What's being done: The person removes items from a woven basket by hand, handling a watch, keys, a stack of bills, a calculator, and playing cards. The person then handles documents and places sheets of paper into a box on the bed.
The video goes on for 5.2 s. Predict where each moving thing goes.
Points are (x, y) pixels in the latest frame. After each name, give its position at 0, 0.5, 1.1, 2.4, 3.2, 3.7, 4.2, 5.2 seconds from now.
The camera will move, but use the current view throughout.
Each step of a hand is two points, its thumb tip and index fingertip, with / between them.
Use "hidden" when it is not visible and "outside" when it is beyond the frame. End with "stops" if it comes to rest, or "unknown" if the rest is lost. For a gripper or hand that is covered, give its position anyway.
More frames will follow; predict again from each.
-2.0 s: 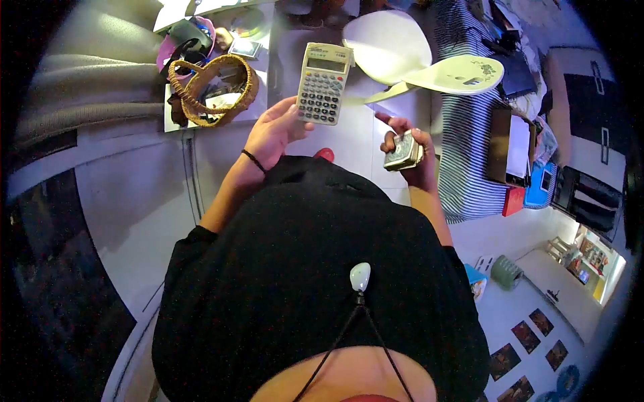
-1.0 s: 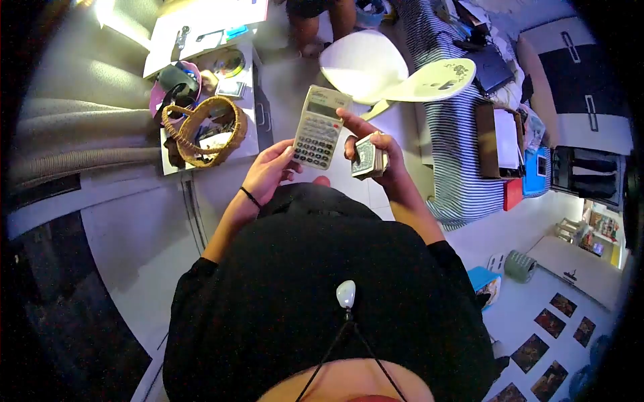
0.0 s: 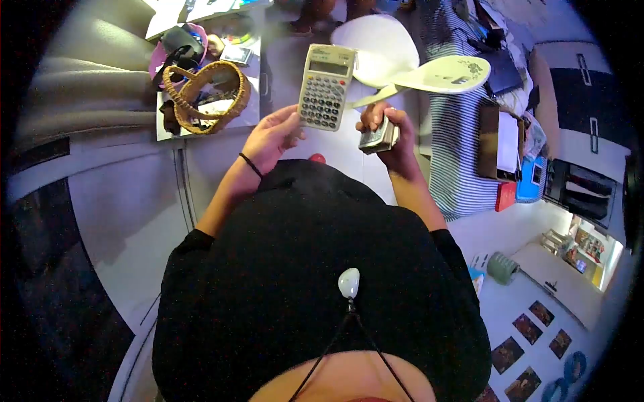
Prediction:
white scientific calculator: (326, 87) (327, 92) (261, 38) (197, 2) (203, 6) (201, 6) (200, 8) outside
deck of playing cards: (378, 135) (374, 137) (377, 136) (340, 135) (339, 142) (337, 138) (335, 138) (321, 134)
left hand: (298, 115)/(309, 109) (299, 119)/(310, 113) (234, 66)/(248, 60) (180, 26)/(191, 23) (186, 30)/(196, 26) (183, 31)/(194, 25) (182, 33)/(193, 29) (157, 15)/(158, 3)
right hand: (393, 109)/(380, 122) (379, 98)/(357, 124) (397, 117)/(375, 126) (369, 115)/(340, 119) (358, 125)/(342, 127) (354, 120)/(339, 122) (352, 120)/(335, 120) (333, 111)/(315, 109)

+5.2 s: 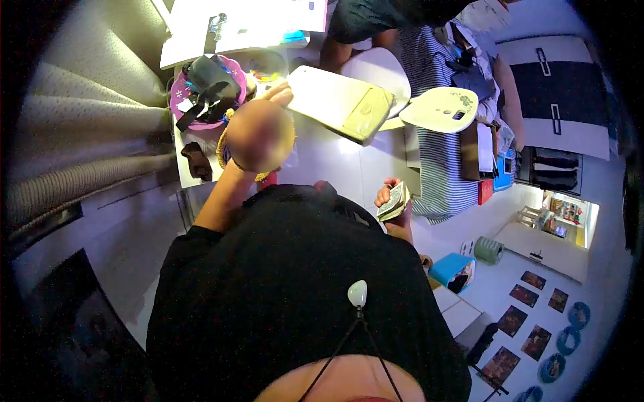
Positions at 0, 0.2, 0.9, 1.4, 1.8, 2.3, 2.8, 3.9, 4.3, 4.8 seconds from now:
white scientific calculator: (338, 104) (344, 107) (351, 105) (354, 107) (353, 107) (343, 117) (340, 123) (349, 114) (368, 106) (360, 101)
deck of playing cards: (393, 201) (393, 201) (369, 179) (360, 175) (362, 175) (356, 187) (357, 192) (377, 178) (379, 176) (380, 172)
left hand: (284, 103)/(291, 92) (289, 110)/(300, 93) (328, 129)/(336, 125) (331, 131)/(338, 129) (329, 132)/(336, 129) (332, 131)/(336, 123) (340, 131)/(338, 118) (325, 98)/(346, 106) (355, 109)/(363, 105) (344, 102)/(347, 97)
right hand: (401, 185)/(387, 181) (405, 177)/(385, 181) (366, 146)/(355, 144) (361, 142)/(352, 143) (360, 144)/(350, 141) (353, 152)/(346, 153) (352, 158)/(348, 162) (368, 144)/(355, 153) (378, 146)/(351, 151) (381, 139)/(346, 143)

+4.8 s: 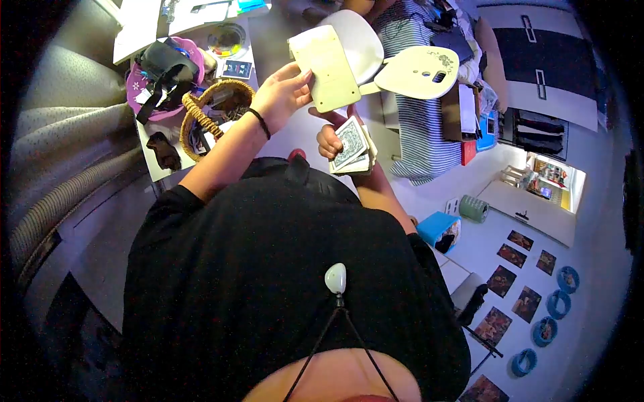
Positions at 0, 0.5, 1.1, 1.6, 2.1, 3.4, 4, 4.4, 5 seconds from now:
white scientific calculator: (325, 68) (310, 84) (306, 84) (344, 94) (435, 128) (473, 142) (489, 121) (483, 97) (477, 90)
deck of playing cards: (353, 146) (346, 154) (340, 155) (369, 163) (442, 137) (475, 142) (491, 122) (486, 97) hidden
left hand: (307, 71)/(311, 64) (317, 88)/(334, 81) (294, 91)/(303, 84) (335, 102)/(337, 95) (431, 131)/(429, 125) (443, 78)/(437, 63) (439, 72)/(433, 62) (439, 72)/(431, 64) (434, 72)/(425, 61)
right hand: (353, 109)/(312, 117) (335, 112)/(319, 126) (364, 124)/(337, 141) (377, 166)/(369, 151) (448, 138)/(442, 129) (477, 142)/(475, 142) (493, 122)/(491, 120) (488, 97)/(488, 96) (484, 91)/(485, 95)

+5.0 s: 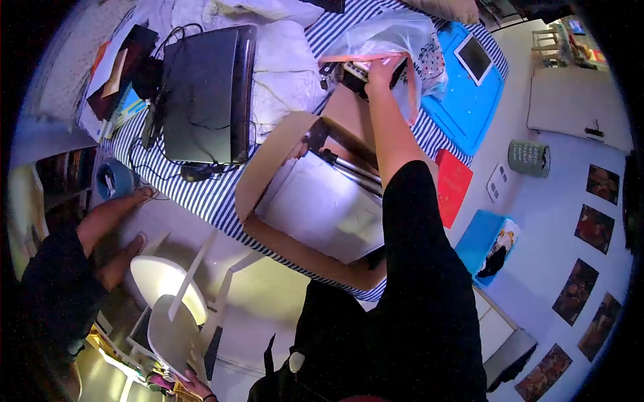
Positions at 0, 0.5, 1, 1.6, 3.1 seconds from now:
left hand: (186, 366)/(174, 366) (184, 368)/(172, 369) (188, 372)/(171, 368) outside (200, 395)/(193, 392)
right hand: (370, 55)/(391, 53) (398, 58)/(417, 58) (384, 133)/(407, 115) (255, 385)/(265, 382) (220, 398)/(221, 397)

